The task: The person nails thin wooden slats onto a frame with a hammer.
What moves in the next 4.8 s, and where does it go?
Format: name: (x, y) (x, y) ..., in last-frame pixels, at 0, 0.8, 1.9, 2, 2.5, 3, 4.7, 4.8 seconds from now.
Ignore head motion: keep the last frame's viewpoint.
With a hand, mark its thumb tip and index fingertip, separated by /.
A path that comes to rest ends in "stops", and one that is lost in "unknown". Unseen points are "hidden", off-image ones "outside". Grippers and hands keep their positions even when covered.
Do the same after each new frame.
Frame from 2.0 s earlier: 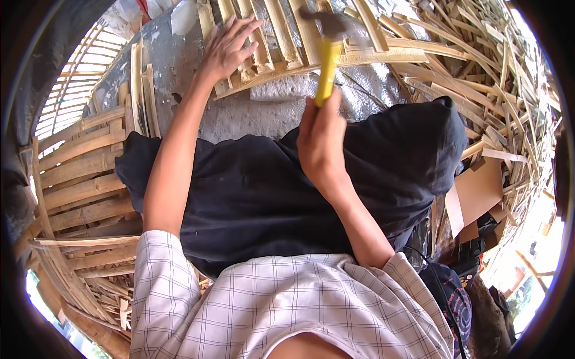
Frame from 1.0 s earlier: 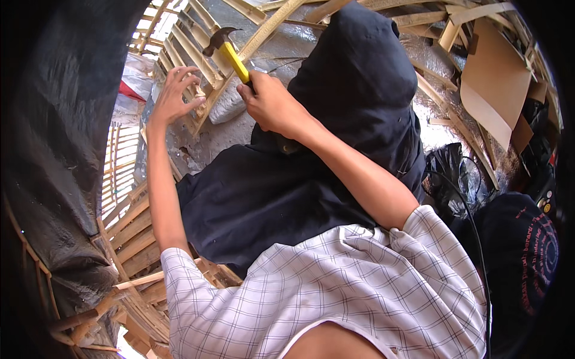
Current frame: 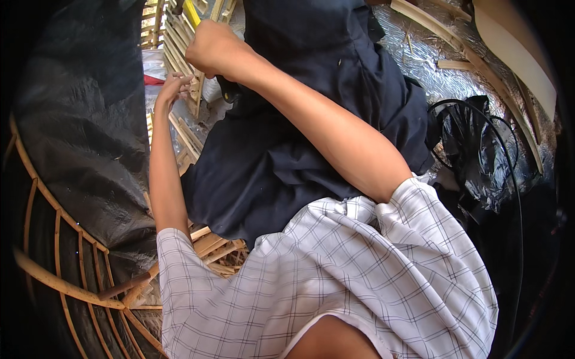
claw hammer with yellow and black handle: (192, 15) (202, 2) (210, 9) (206, 15) (180, 28) (194, 22) (199, 34) (200, 34)
left hand: (192, 75)/(183, 74) (179, 79)/(174, 78) (130, 134)/(128, 132) (145, 149)/(145, 144) (137, 121)/(139, 131) (189, 101)/(188, 99) (216, 91)/(195, 76) (217, 91)/(196, 75)
right hand: (198, 50)/(203, 59) (199, 40)/(200, 50) (217, 30)/(224, 38) (210, 34)/(218, 39) (194, 47)/(206, 45) (210, 42)/(209, 40) (217, 46)/(212, 46) (218, 46)/(212, 46)

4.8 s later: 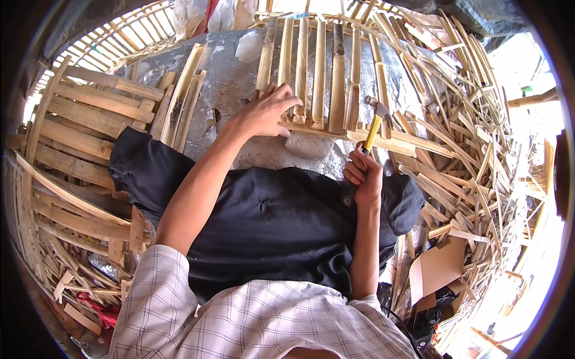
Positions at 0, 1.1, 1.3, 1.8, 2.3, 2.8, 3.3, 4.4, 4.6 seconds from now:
left hand: (286, 133)/(297, 101) (286, 133)/(301, 102) (286, 133)/(301, 102) (286, 136)/(302, 106) (288, 134)/(296, 114) (288, 133)/(294, 114) (289, 132)/(296, 116) (283, 125)/(302, 116) (284, 125)/(313, 123)

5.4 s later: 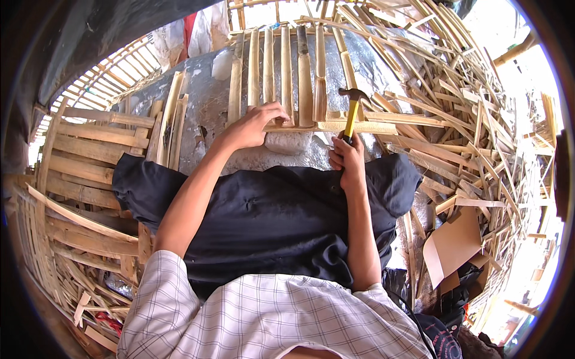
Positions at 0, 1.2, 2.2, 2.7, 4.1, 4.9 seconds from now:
claw hammer with yellow and black handle: (351, 119) (358, 122) (355, 120) (350, 121) (350, 124) (336, 117)
left hand: (259, 129)/(286, 121) (288, 132)/(298, 113) (209, 94)/(213, 79) (164, 136)/(159, 137) (167, 122)/(168, 122) (155, 121)/(157, 114)
right hand: (336, 138)/(342, 139) (340, 139)/(347, 141) (338, 138)/(345, 141) (334, 140)/(341, 142) (333, 141)/(340, 142) (327, 141)/(330, 142)

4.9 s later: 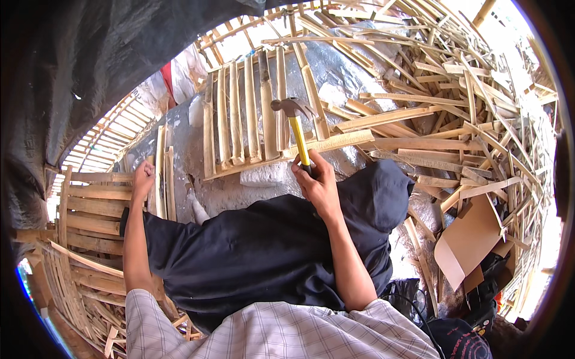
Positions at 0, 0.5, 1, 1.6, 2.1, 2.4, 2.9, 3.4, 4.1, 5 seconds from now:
claw hammer with yellow and black handle: (299, 142) (286, 150) (284, 150) (310, 136) (309, 137) (305, 137) (310, 138) (306, 136) (306, 132) (309, 165)
left hand: (152, 174)/(152, 168) (154, 168)/(154, 162) (153, 152)/(154, 142) (242, 150)/(241, 143) (251, 152)/(249, 148) (255, 151)/(254, 148) (263, 150)/(262, 146) (260, 146)/(260, 143) (258, 143)/(258, 141) (260, 142)/(260, 137)
right hand: (294, 168)/(298, 169) (286, 169)/(292, 164) (287, 168)/(293, 162) (308, 158)/(310, 160) (309, 165)/(309, 158) (308, 165)/(308, 159) (312, 167)/(312, 160) (310, 166)/(309, 159) (308, 160)/(309, 151) (298, 185)/(303, 185)

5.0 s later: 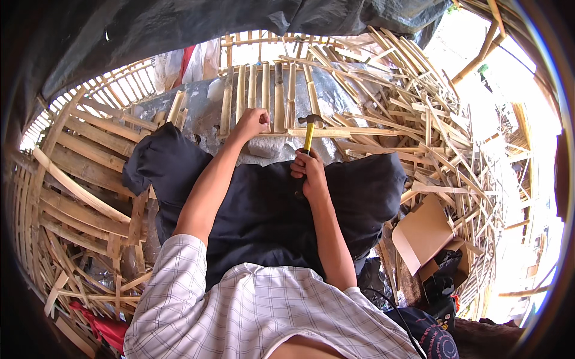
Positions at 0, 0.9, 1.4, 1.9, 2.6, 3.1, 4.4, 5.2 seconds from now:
claw hammer with yellow and black handle: (308, 139) (287, 99) (289, 109) (291, 108) (290, 111) (288, 115) (286, 116) (291, 114)
right hand: (297, 152)/(300, 153) (293, 119)/(289, 118) (294, 128)/(291, 127) (297, 127)/(296, 123) (298, 130)/(297, 124) (298, 130)/(297, 127) (298, 129)/(300, 128) (302, 126)/(306, 128)

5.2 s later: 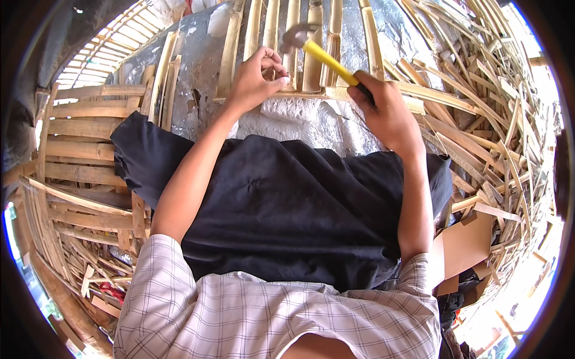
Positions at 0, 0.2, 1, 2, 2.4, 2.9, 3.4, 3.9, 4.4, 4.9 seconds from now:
claw hammer with yellow and black handle: (332, 64) (327, 73) (329, 70) (359, 55) (351, 64) (338, 79) (340, 82) (330, 87) (331, 78) (328, 79)
left hand: (286, 80)/(278, 65) (286, 79)/(277, 65) (270, 63)/(279, 51) (284, 66)/(297, 61) (280, 66)/(297, 63) (281, 68)/(293, 64) (283, 67)/(296, 65) (286, 72)/(295, 65) (288, 81)/(292, 64) (290, 79)/(296, 63)
right hand: (350, 89)/(356, 90) (349, 93)/(354, 94) (348, 94)/(353, 94) (360, 93)/(366, 101) (355, 98)/(361, 106) (349, 106)/(353, 117) (343, 110)/(348, 126) (340, 114)/(349, 119) (348, 102)/(358, 103) (348, 101)/(359, 99)

